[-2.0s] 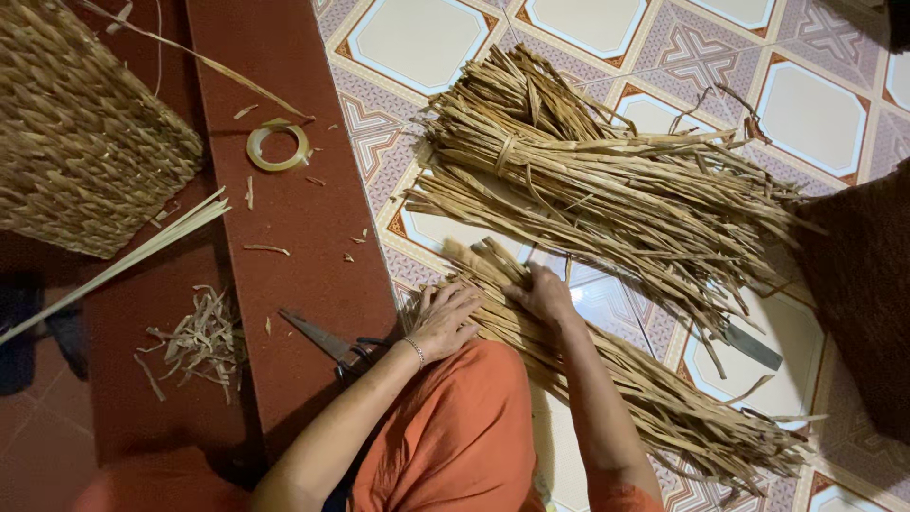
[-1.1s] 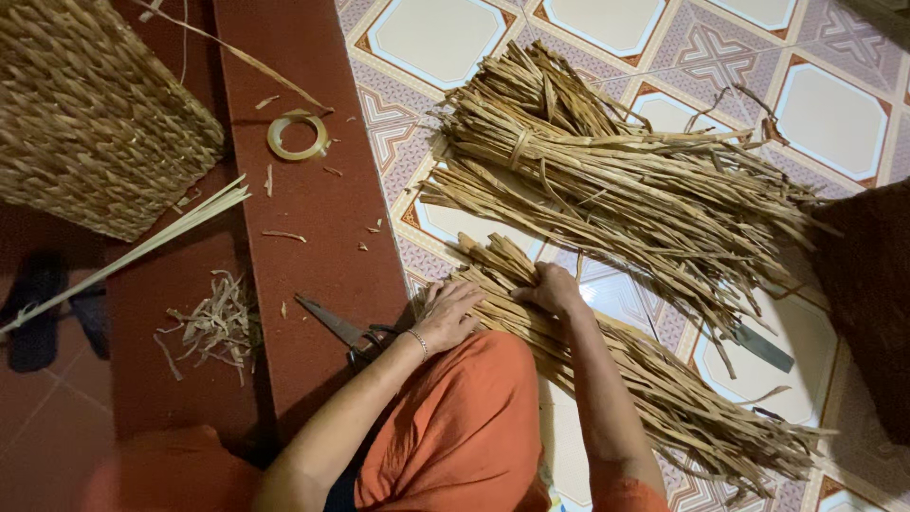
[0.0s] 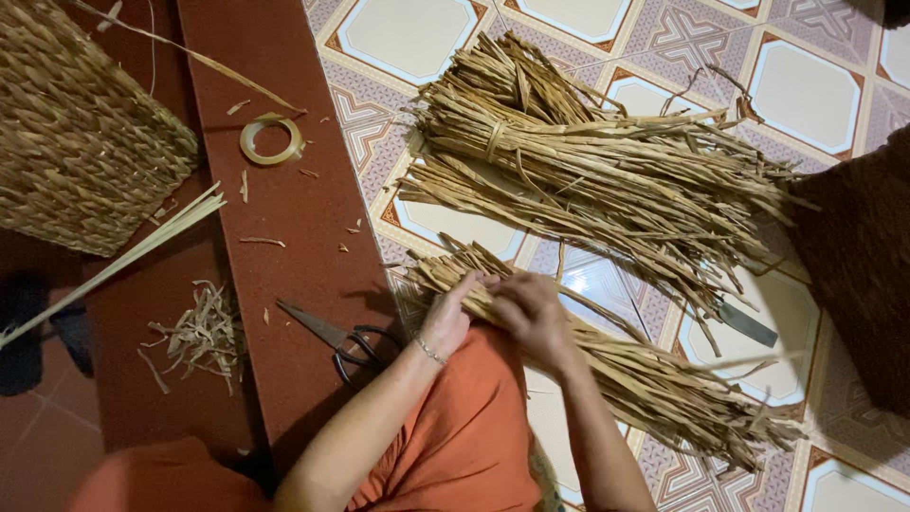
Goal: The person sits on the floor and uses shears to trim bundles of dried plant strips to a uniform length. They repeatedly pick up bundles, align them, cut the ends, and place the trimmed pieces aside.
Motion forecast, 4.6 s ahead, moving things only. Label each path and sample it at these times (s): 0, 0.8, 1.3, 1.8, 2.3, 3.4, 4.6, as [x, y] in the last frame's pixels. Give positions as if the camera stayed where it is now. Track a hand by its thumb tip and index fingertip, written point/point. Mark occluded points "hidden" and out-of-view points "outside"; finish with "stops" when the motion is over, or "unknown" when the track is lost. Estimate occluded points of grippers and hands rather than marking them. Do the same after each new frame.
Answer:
handful of dried plant strips: [583, 346] [561, 339] [551, 336] [419, 281] [306, 269] [13, 261] [228, 294]
left hand: [469, 273]/[482, 275] [472, 295]/[476, 288] [463, 266]/[483, 276] [293, 207]/[313, 222] [127, 207]/[154, 219] outside [238, 251]/[250, 274]
right hand: [498, 309]/[505, 281] [528, 276]/[527, 280] [497, 340]/[513, 318] [538, 356]/[547, 328] [539, 338]/[553, 308] [633, 284]/[626, 312] [364, 253]/[363, 255]

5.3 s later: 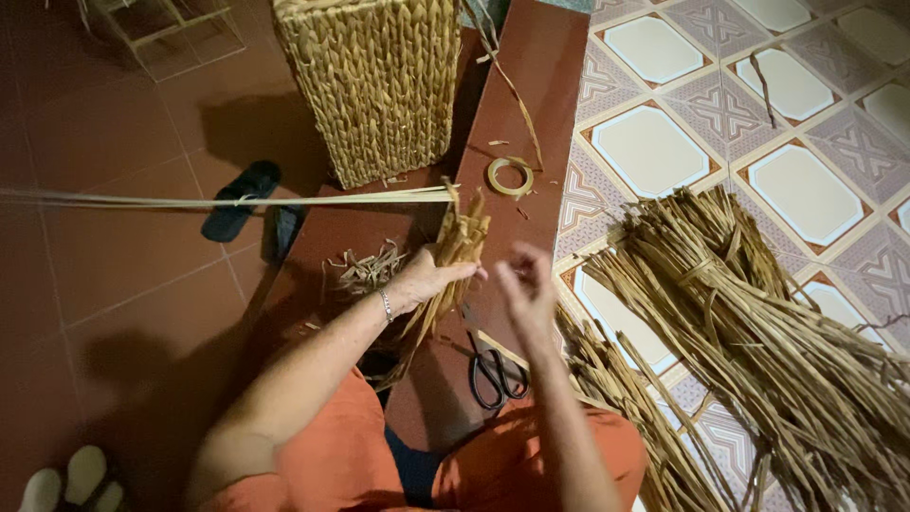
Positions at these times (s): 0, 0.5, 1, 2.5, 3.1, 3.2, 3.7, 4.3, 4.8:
handful of dried plant strips: [445, 274] [457, 298] [458, 306] [409, 276] [445, 299] [445, 297] [448, 290] [465, 304] [462, 311]
left hand: [476, 271]/[478, 274] [482, 307]/[481, 319] [491, 319]/[470, 329] [441, 270]/[420, 286] [474, 305]/[465, 301] [474, 300]/[450, 293] [478, 276]/[477, 288] [487, 312]/[486, 311] [488, 325]/[486, 304]
right hand: [499, 266]/[514, 249] [508, 233]/[509, 221] [583, 220]/[588, 232] outside [608, 257]/[591, 259] [650, 261]/[627, 264] [557, 268]/[543, 266] [528, 264]/[514, 254] [507, 219]/[491, 207]

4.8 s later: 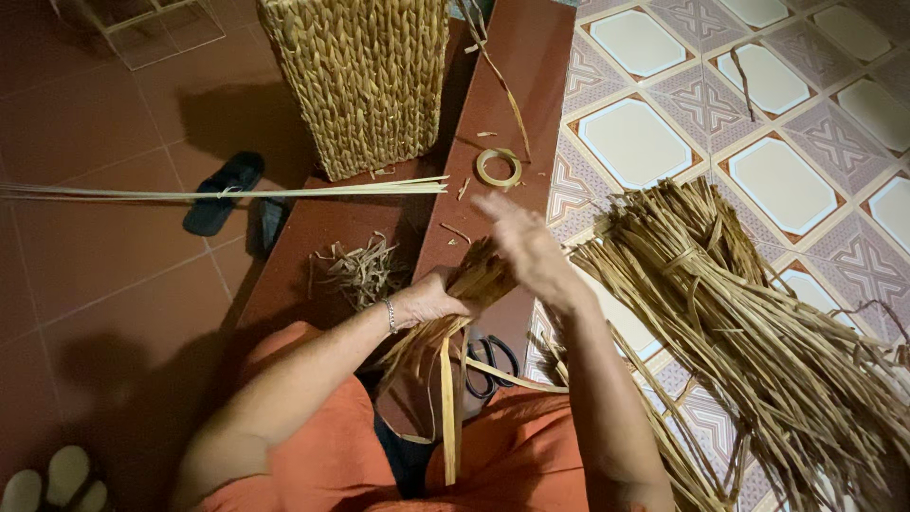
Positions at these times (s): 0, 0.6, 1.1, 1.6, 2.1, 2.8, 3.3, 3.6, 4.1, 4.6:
black-handled shears: [485, 358] [485, 358] [470, 338] [471, 338] [482, 318] [503, 281] [519, 284] [525, 279] stops
handful of dried plant strips: [452, 302] [418, 236] [265, 203] [170, 171] [410, 259] [430, 280] [425, 288] [424, 290] [430, 295] [432, 299]
left hand: [478, 315]/[476, 294] [439, 217]/[441, 214] [272, 165]/[271, 159] [192, 155]/[136, 161] [438, 239]/[433, 242] [464, 271]/[456, 268] [456, 271]/[430, 271] [458, 276]/[410, 257] [463, 283]/[432, 281] [469, 293]/[420, 276]
right hand: [497, 207]/[480, 197] [406, 354]/[439, 272] [484, 336]/[493, 321] [483, 362]/[493, 336] [473, 326]/[474, 315] [491, 316]/[479, 305] [504, 312]/[487, 313] [501, 313]/[485, 299] [505, 316]/[490, 296] [503, 318]/[494, 305]

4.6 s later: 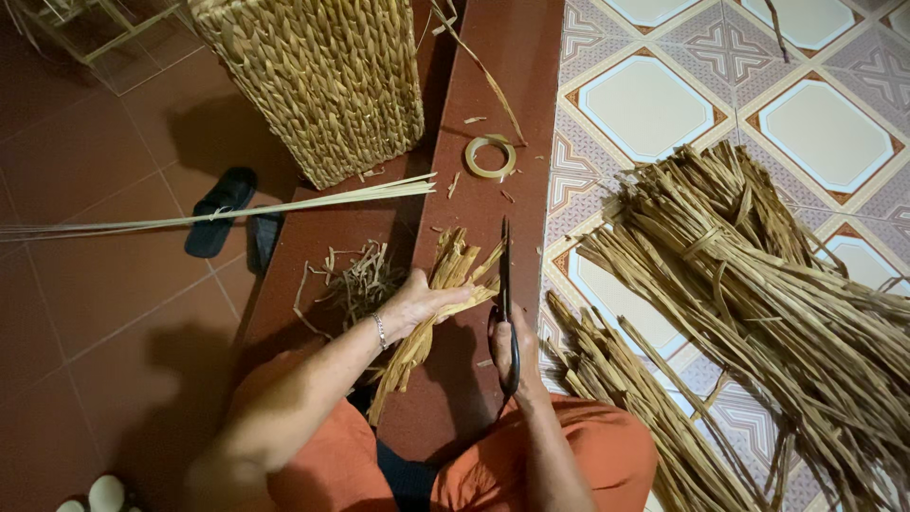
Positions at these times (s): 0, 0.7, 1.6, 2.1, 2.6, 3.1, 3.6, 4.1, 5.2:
black-handled shears: [505, 307] [531, 307] [556, 306] [558, 308] [488, 324] [493, 322] [538, 315] [556, 312] [507, 322]
handful of dried plant strips: [432, 303] [450, 325] [461, 336] [449, 316] [439, 296] [439, 298] [452, 320] [452, 325] [446, 302]
left hand: [469, 295]/[420, 277] [481, 317]/[438, 296] [492, 332]/[484, 345] [480, 311]/[466, 310] [469, 286]/[460, 286] [469, 288]/[457, 290] [482, 316]/[461, 310] [486, 324]/[461, 311] [474, 291]/[469, 296]
right hand: [503, 323]/[496, 306] [491, 314]/[500, 322] [518, 310]/[534, 317] [533, 307]/[539, 300] [489, 334]/[476, 314] [489, 333]/[483, 322] [498, 320]/[520, 303] [519, 310]/[544, 291] [506, 331]/[493, 321]

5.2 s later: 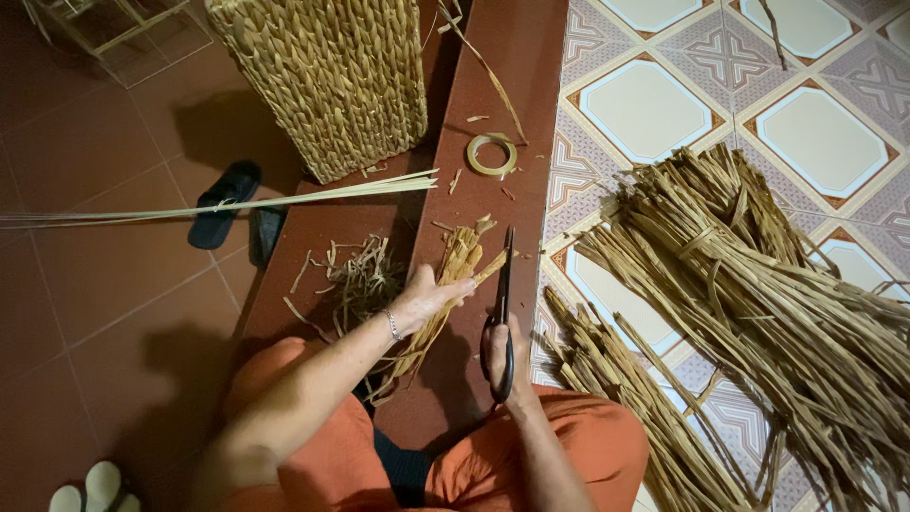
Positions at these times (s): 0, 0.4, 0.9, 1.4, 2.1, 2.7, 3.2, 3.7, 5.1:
black-handled shears: [502, 316] [518, 312] [540, 312] [550, 309] [500, 313] [498, 317] [536, 317] [543, 315] [494, 318]
handful of dried plant strips: [442, 296] [443, 298] [464, 315] [458, 321] [440, 289] [444, 293] [455, 306] [462, 319] [436, 287]
left hand: [471, 285]/[465, 290] [470, 291]/[465, 297] [489, 329]/[481, 296] [485, 324]/[459, 309] [469, 285]/[458, 284] [471, 292]/[464, 294] [486, 312]/[472, 297] [478, 326]/[478, 299] [460, 278]/[457, 281]
right hand: [501, 324]/[489, 315] [512, 319]/[502, 311] [496, 320]/[523, 300] [516, 315]/[537, 297] [500, 323]/[483, 313] [497, 325]/[484, 323] [499, 324]/[521, 304] [500, 318]/[526, 299] [491, 331]/[483, 309]

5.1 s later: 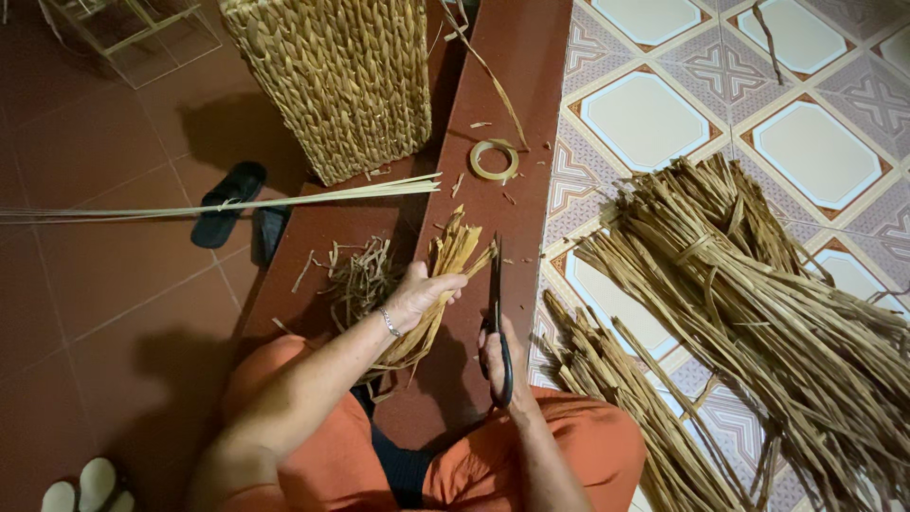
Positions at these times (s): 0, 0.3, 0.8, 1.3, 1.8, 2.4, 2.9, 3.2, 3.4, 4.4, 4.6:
black-handled shears: [496, 320] [497, 318] [519, 320] [525, 317] [503, 322] [539, 313] [544, 315] [552, 317] stops
handful of dried plant strips: [439, 289] [442, 293] [446, 301] [450, 300] [447, 307] [452, 318] [456, 335] [453, 331] [452, 329] [456, 335] [458, 339]
left hand: [463, 279]/[460, 283] [467, 286]/[465, 289] [473, 296]/[465, 297] [468, 307]/[459, 269] [474, 311]/[466, 272] [486, 311]/[480, 329] [487, 345]/[470, 361] [478, 322]/[451, 316] [481, 318]/[454, 310] [481, 332]/[448, 312] [483, 346]/[460, 332]
right hand: [493, 332]/[485, 312] [493, 328]/[486, 314] [518, 324]/[498, 319] [514, 329]/[509, 310] [490, 335]/[490, 319] [509, 321]/[509, 320] [503, 331]/[518, 306] [515, 330]/[533, 303] stops

